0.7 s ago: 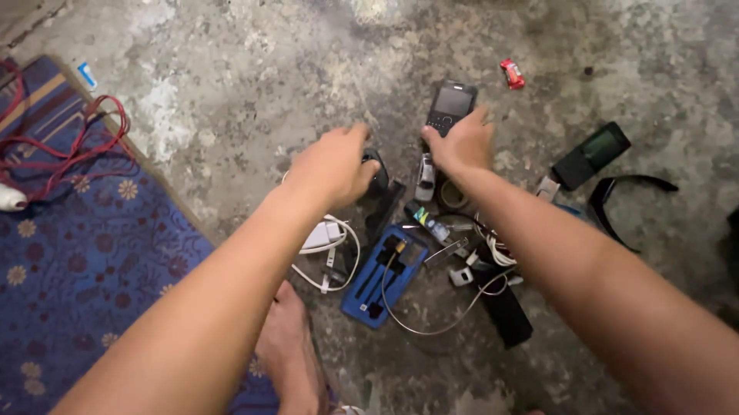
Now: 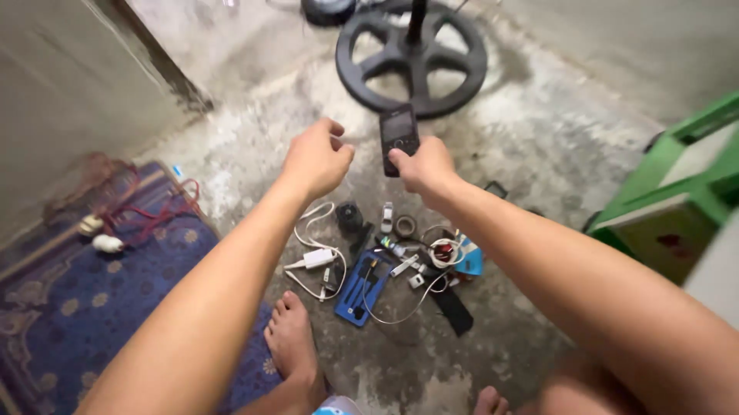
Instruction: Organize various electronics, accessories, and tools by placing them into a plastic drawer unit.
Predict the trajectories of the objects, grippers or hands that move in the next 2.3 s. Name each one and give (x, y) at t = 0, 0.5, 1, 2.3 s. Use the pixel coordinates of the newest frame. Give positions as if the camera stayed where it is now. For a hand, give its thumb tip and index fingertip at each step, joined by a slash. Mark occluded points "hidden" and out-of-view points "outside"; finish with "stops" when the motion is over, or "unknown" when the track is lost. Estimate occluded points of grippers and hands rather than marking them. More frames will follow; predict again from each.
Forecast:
black QWERTY keypad phone: (400, 139) (394, 211) (567, 243) outside
left hand: (348, 149)/(339, 132) (374, 227)/(367, 192) (534, 262)/(531, 215) outside
right hand: (389, 155)/(407, 161) (396, 227)/(394, 239) (598, 258)/(584, 266) outside

